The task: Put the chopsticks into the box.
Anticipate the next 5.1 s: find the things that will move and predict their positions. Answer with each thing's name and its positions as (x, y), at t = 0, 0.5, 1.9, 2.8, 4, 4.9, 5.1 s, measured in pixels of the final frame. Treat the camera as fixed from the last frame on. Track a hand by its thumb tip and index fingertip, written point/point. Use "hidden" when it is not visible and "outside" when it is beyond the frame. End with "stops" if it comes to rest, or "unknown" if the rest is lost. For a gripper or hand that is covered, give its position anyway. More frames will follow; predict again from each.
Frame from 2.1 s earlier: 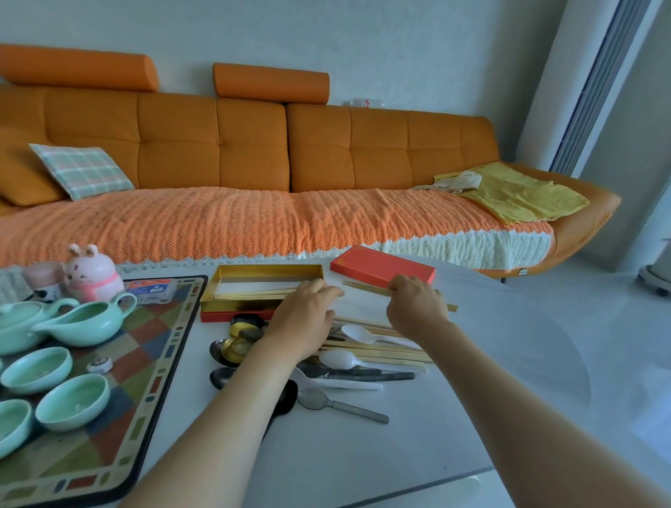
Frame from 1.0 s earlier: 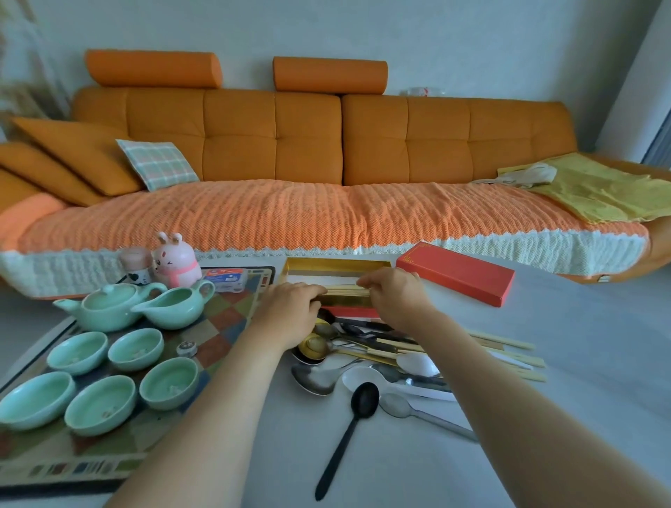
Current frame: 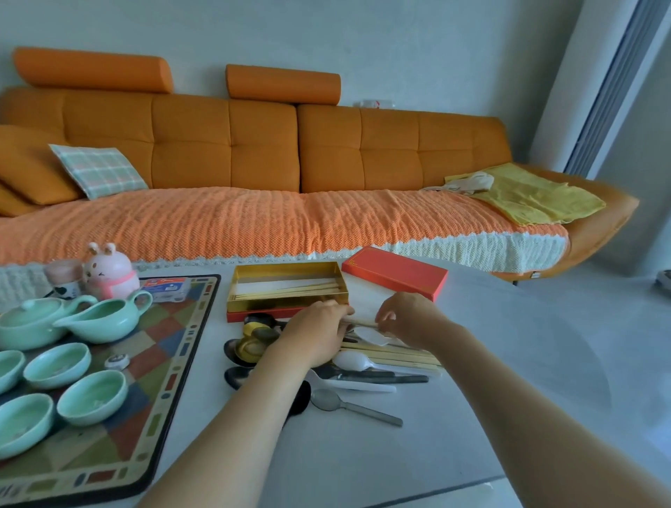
wooden chopsticks: (367, 324) (352, 301) (307, 290) hidden hidden hidden hidden
wooden chopsticks: hidden hidden hidden (356, 311) (289, 295) (299, 288) (280, 290)
left hand: (345, 320)/(355, 305) (332, 295)/(338, 294) (298, 291)/(307, 284) (332, 304)/(342, 299) (280, 296)/(280, 285) (293, 292)/(300, 282) (325, 302)/(333, 301)
right hand: (381, 325)/(375, 325) (359, 298)/(351, 298) (345, 285)/(329, 283) (364, 306)/(361, 308) (316, 293)/(303, 291) (338, 282)/(320, 282) (356, 304)/(343, 311)

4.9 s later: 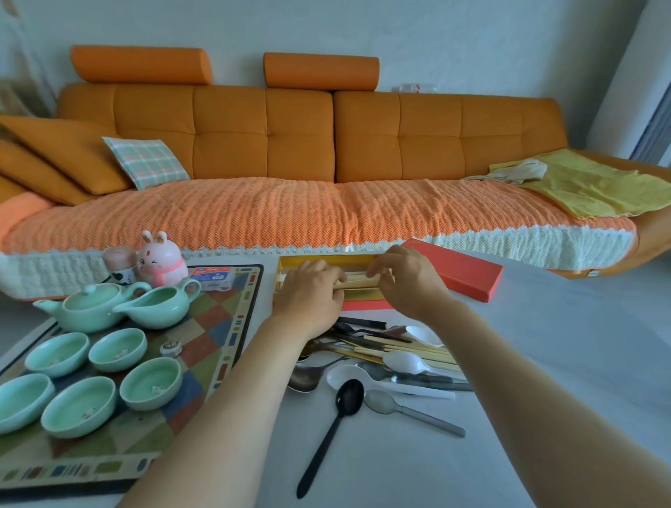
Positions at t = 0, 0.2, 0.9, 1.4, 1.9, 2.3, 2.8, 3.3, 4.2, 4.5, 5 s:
wooden chopsticks: (348, 282) (328, 284) hidden hidden hidden hidden hidden hidden hidden hidden hidden
wooden chopsticks: hidden hidden hidden (424, 326) (415, 285) (342, 270) (346, 287) (347, 283) hidden hidden hidden
wooden chopsticks: hidden hidden hidden hidden hidden hidden hidden (438, 354) (380, 300) (345, 278) (341, 289)
left hand: (341, 285)/(347, 275) (375, 297)/(383, 297) (399, 318)/(405, 309) (404, 317)/(410, 301) (379, 284)/(383, 280) (306, 272)/(308, 259) (335, 289)/(331, 274) (396, 328)/(398, 328) (355, 288)/(356, 289) (306, 276)/(307, 271) (329, 299)/(326, 278)
right hand: (388, 276)/(368, 276) (407, 301)/(393, 307) (434, 331)/(430, 331) (432, 321)/(426, 321) (413, 279)/(401, 280) (393, 272)/(364, 261) (371, 286)/(357, 285) (418, 328)/(401, 317) (402, 305)/(397, 318) (398, 274)/(376, 269) (378, 285)/(357, 283)

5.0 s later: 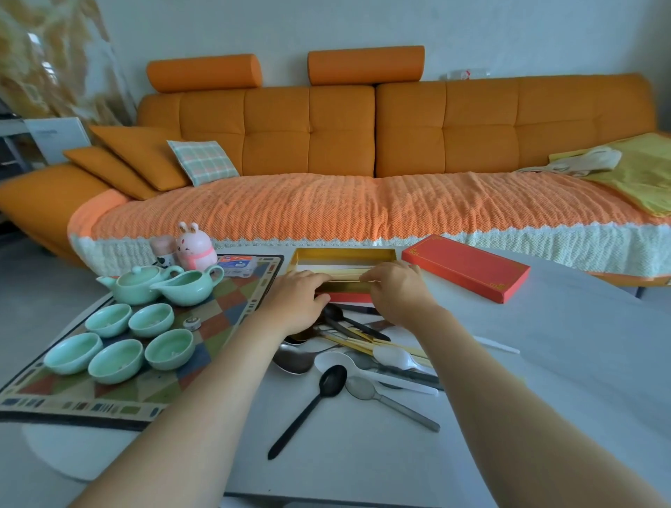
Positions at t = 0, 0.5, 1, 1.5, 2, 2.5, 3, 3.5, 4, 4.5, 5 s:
wooden chopsticks: hidden hidden (413, 347) (395, 335) (344, 272) (341, 282) (341, 282) hidden hidden hidden hidden
wooden chopsticks: hidden hidden hidden hidden hidden hidden hidden (432, 368) (392, 339) (347, 271) (333, 279)
left hand: (330, 289)/(330, 270) (360, 313)/(363, 315) (377, 334)/(378, 333) (375, 324)/(373, 327) (301, 263)/(304, 266) (326, 284)/(328, 268) (331, 297)/(332, 273) (376, 324)/(384, 325) (374, 326)/(378, 331) (315, 263)/(325, 255) (317, 284)/(322, 273)
right hand: (379, 280)/(361, 276) (378, 310)/(372, 318) (382, 337)/(381, 333) (383, 329)/(380, 331) (401, 276)/(376, 271) (384, 272)/(361, 264) (367, 285)/(351, 279) (413, 343)/(397, 349) (415, 339)/(411, 340) (398, 272)/(385, 271) (369, 271)/(357, 272)

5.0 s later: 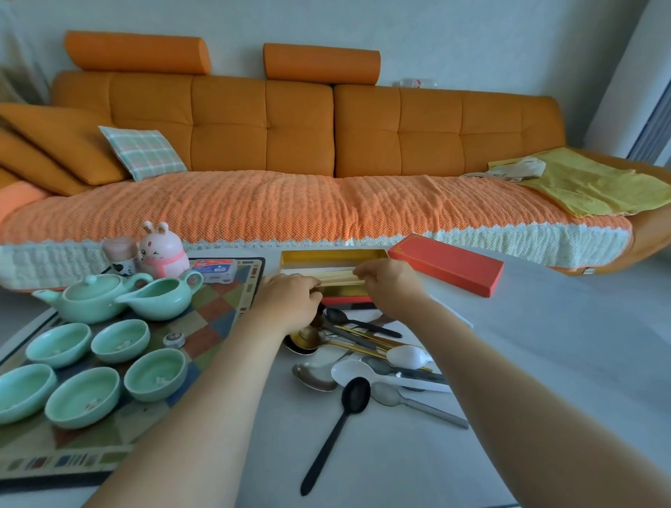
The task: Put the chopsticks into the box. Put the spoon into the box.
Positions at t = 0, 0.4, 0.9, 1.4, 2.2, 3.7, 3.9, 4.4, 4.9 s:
small translucent plastic spoon: hidden hidden (430, 290) (374, 264) (330, 277) hidden hidden hidden hidden
large steel spoon: (332, 368) (332, 368) (332, 368) (332, 368) (332, 368) (329, 355) (326, 342) (306, 297) (310, 254)
large white plastic spoon: (386, 379) (386, 379) (386, 379) (386, 379) (386, 379) (378, 362) (378, 345) (375, 339) (394, 337)
left hand: (317, 287)/(318, 275) (342, 296)/(344, 274) (384, 285)/(389, 256) (354, 256)/(359, 240) (316, 285)/(317, 264) (315, 370)/(317, 366) (309, 348)/(310, 346) (261, 268)/(271, 264) (262, 241)/(267, 246)
right hand: (371, 271)/(355, 273) (401, 279)/(387, 264) (451, 295)/(430, 287) (387, 268)/(374, 260) (355, 279)/(339, 280) (368, 351)/(363, 354) (376, 333)/(367, 333) (364, 332)/(367, 323) (368, 265)/(352, 261)

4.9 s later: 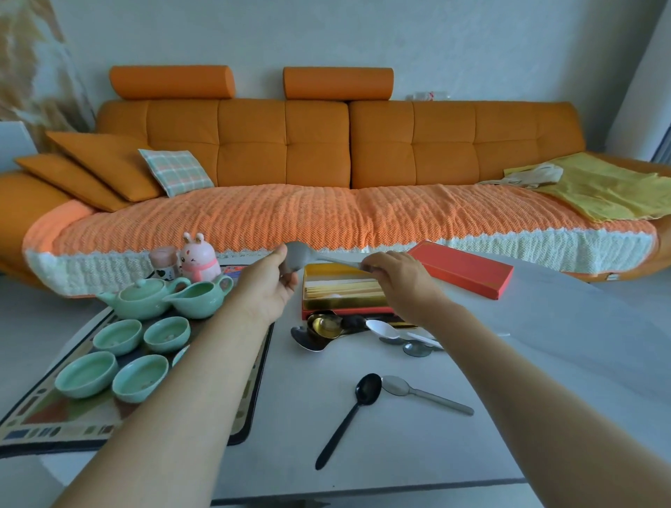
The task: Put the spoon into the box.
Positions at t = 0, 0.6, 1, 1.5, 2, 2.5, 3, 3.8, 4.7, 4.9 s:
large steel spoon: (327, 259) (345, 275) (346, 278) (348, 280) (350, 283) (350, 283) hidden hidden hidden hidden
grey plastic spoon: (421, 394) (421, 394) (421, 394) (421, 394) (421, 394) (390, 337) (353, 274) (338, 290) hidden hidden
long black spoon: (350, 417) (350, 417) (350, 417) (350, 417) (350, 417) (350, 417) (350, 417) (350, 417) (318, 378) (330, 346)
left hand: (285, 248)/(289, 253) (328, 276)/(329, 268) (336, 282)/(331, 273) (344, 292)/(347, 282) (384, 403)/(378, 372) (383, 346)/(377, 327) (328, 268)/(335, 266) (331, 304)/(330, 279) (355, 353)/(352, 347) (340, 315)/(350, 308)
right hand: (379, 268)/(365, 265) (390, 264)/(375, 268) (381, 275)/(362, 276) (388, 287)/(371, 296) (390, 389)/(386, 371) (379, 328)/(381, 330) (376, 284)/(357, 278) (352, 307)/(342, 286) (352, 349)/(352, 354) (352, 321)/(356, 326)

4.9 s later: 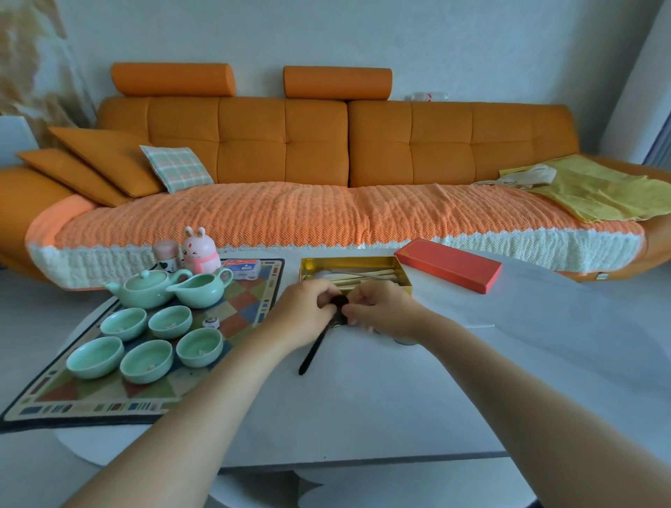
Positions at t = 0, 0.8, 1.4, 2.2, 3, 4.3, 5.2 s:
long black spoon: (324, 332) (347, 266) (336, 284) hidden hidden hidden hidden
large white plastic spoon: (393, 323) (393, 323) (393, 323) (396, 326) (351, 268) hidden hidden
small steel spoon: (394, 331) (394, 331) (394, 331) (394, 331) (394, 331) (394, 331) (369, 277)
left hand: (334, 304)/(344, 298) (301, 272)/(315, 259) (327, 289)/(328, 281) (372, 315)/(387, 308) (308, 255)/(316, 256) (368, 299)/(374, 296) (347, 272)/(355, 272)
right hand: (345, 310)/(349, 315) (380, 265)/(363, 265) (361, 287)/(342, 288) (399, 318)/(393, 322) (377, 269)/(364, 265) (401, 310)/(386, 320) (387, 283)/(370, 282)

